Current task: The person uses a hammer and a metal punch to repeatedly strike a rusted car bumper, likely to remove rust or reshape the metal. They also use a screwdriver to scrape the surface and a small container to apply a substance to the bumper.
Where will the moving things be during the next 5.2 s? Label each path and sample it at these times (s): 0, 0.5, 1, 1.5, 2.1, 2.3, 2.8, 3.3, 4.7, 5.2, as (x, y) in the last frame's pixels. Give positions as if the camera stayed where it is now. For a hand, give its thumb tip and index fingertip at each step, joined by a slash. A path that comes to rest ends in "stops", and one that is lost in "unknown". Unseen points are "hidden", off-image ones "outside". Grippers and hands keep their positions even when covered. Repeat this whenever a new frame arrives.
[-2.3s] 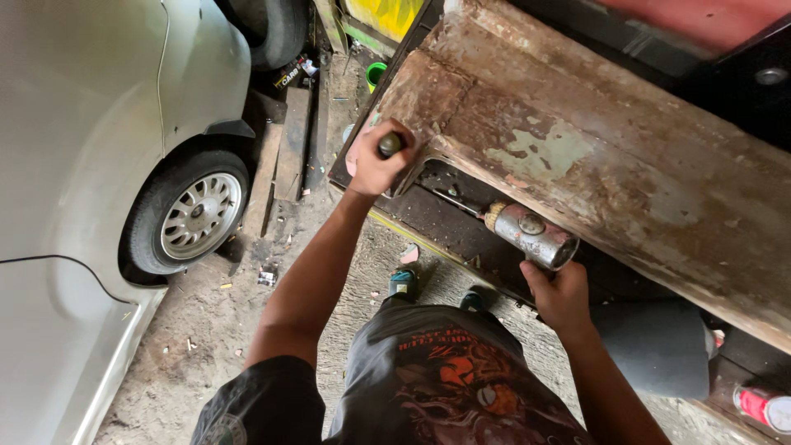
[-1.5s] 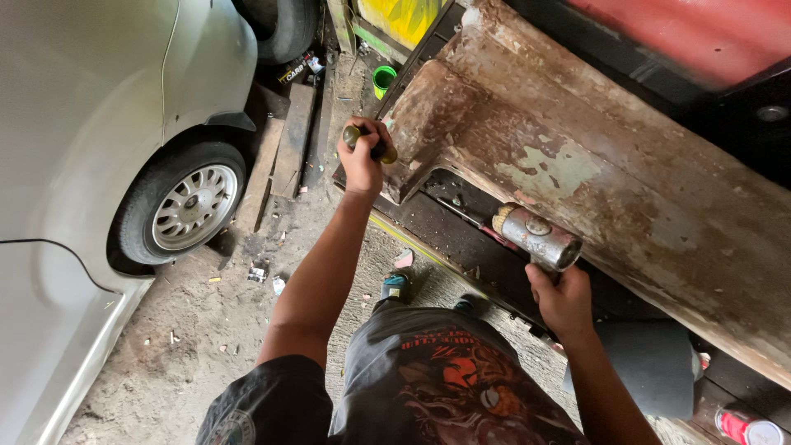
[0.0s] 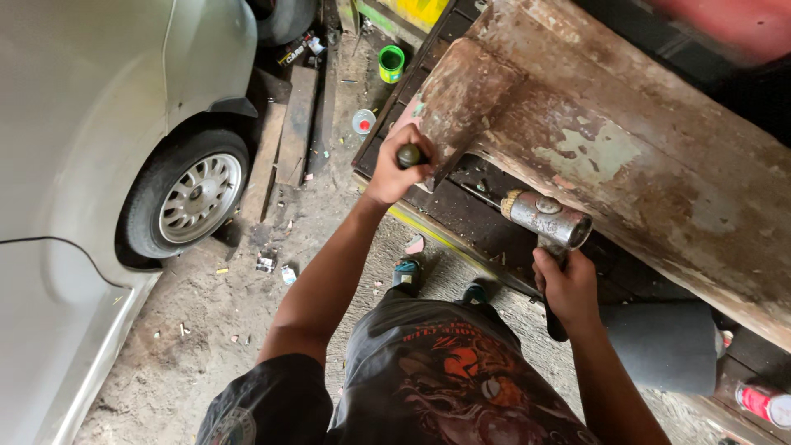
metal-headed hammer with black grip: (548, 222) (544, 230) (551, 232) (559, 235) (556, 213) (555, 171) (519, 89) (527, 87) (518, 114) (531, 96)
dark-handled screwdriver used as a punch: (410, 156) (440, 168) (421, 145) (425, 125) (443, 126) (457, 127) (460, 115) (472, 113) (456, 127) (463, 134)
left hand: (429, 170)/(421, 156) (463, 182)/(448, 181) (399, 123)/(434, 146) (405, 105)/(433, 115) (465, 136)/(461, 127) (473, 141)/(472, 127) (478, 130)/(480, 115) (488, 128)/(495, 97) (473, 143)/(480, 114) (475, 147)/(478, 132)
right hand: (538, 253)/(540, 252) (533, 261)/(536, 266) (541, 264)/(543, 265) (546, 266)/(547, 270) (545, 247)/(548, 248) (545, 214)/(549, 211) (527, 142)/(542, 137) (537, 140)/(534, 148) (534, 163)/(529, 150) (538, 148)/(533, 143)

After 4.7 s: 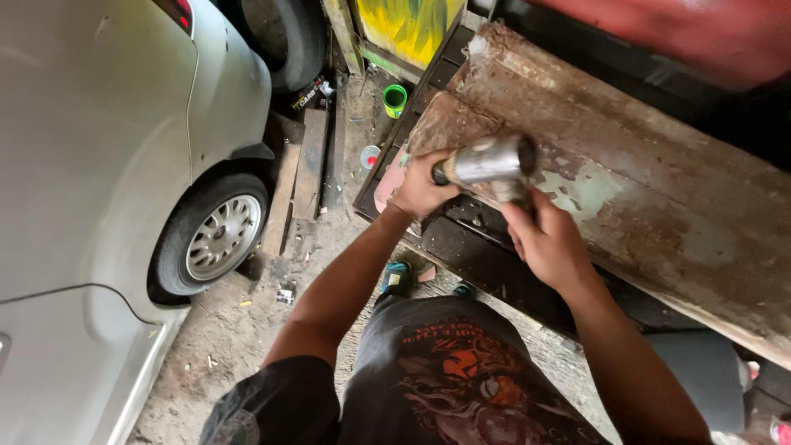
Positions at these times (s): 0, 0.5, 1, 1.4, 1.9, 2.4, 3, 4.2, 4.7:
metal-headed hammer with black grip: (492, 163) (500, 149) (474, 172) (480, 164) (494, 174) (485, 176) (537, 169) (555, 178) (520, 167)
dark-handled screwdriver used as a punch: (441, 173) (448, 179) (448, 184) (448, 188) (451, 188) (446, 179) (422, 162) (390, 129) (393, 134)
left hand: (458, 187)/(463, 160) (460, 190)/(462, 177) (458, 197)/(465, 162) (465, 198)/(473, 169) (469, 202)/(476, 180) (464, 192)/(467, 165) (440, 177)/(438, 170) (404, 141)/(400, 125) (410, 147)/(405, 133)
right hand: (508, 209)/(507, 195) (508, 197)/(507, 190) (489, 222)/(512, 203) (486, 210)/(505, 194) (506, 220)/(528, 206) (494, 219)/(512, 210) (541, 209)/(533, 217) (550, 214)/(542, 226) (518, 204)/(512, 216)

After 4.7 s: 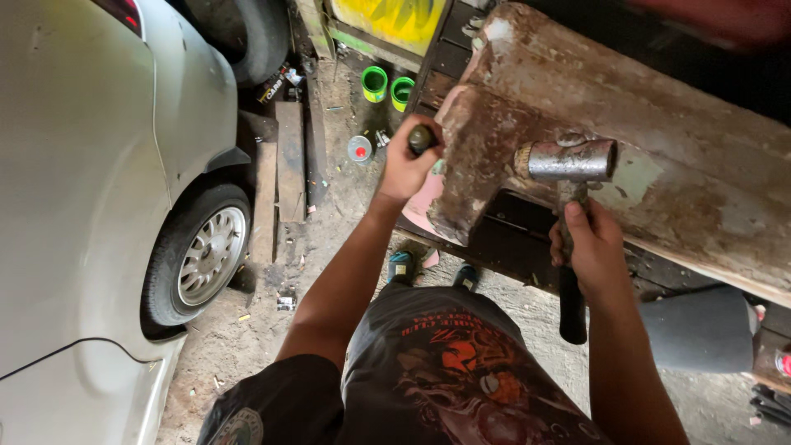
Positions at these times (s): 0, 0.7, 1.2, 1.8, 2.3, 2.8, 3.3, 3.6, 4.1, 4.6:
metal-headed hammer with black grip: (569, 163) (553, 166) (525, 112) (526, 104) (513, 92) (538, 54) (524, 69) (517, 67) (555, 29) (558, 98)
dark-handled screwdriver used as a punch: (421, 138) (429, 133) (450, 140) (445, 128) (451, 112) (469, 117) (480, 121) (478, 117) (469, 109) (414, 116)
left hand: (440, 150)/(435, 136) (441, 145)/(443, 133) (461, 156)/(465, 142) (458, 143)/(460, 129) (479, 126)/(465, 97) (486, 132)/(479, 104) (493, 137)/(486, 97) (491, 130)/(483, 100) (487, 122)/(478, 102) (431, 129)/(427, 111)
right hand: (571, 202)/(562, 214) (556, 206)/(545, 214) (526, 168)/(536, 163) (531, 152)/(536, 160) (523, 139)/(524, 139) (553, 92)/(563, 112) (548, 91)/(564, 106) (541, 87)/(555, 110) (576, 64)/(564, 93) (572, 136)/(561, 150)

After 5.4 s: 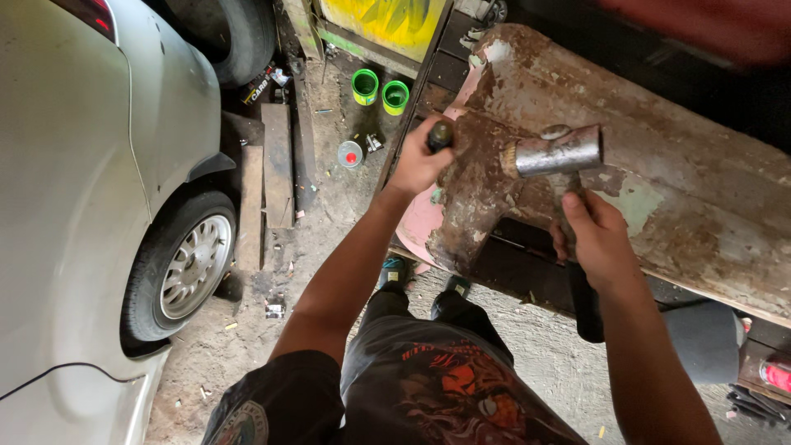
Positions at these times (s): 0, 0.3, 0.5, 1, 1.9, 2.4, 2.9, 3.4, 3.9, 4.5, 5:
metal-headed hammer with black grip: (556, 155) (562, 102) (490, 135) (535, 106) (549, 53) (548, 51) (532, 93) (535, 82) (504, 93) (508, 92) (508, 102)
dark-handled screwdriver used as a punch: (439, 136) (464, 143) (447, 153) (441, 127) (451, 126) (455, 127) (428, 133) (437, 132) (424, 133) (441, 140) (425, 130)
left hand: (453, 152)/(455, 133) (473, 160)/(480, 127) (465, 164)/(470, 128) (457, 145)/(459, 121) (466, 142)/(470, 115) (471, 141)/(473, 109) (443, 148)/(442, 121) (452, 146)/(453, 128) (442, 141)/(442, 118) (457, 154)/(460, 134) (443, 143)/(442, 127)
right hand: (569, 193)/(558, 208) (561, 154)/(558, 163) (506, 170)/(526, 169) (548, 148)/(544, 162) (562, 106)/(558, 126) (558, 109)/(561, 131) (547, 138)/(537, 153) (544, 133)/(539, 147) (517, 138)/(521, 150) (516, 145)/(524, 150) (520, 147)/(523, 160)

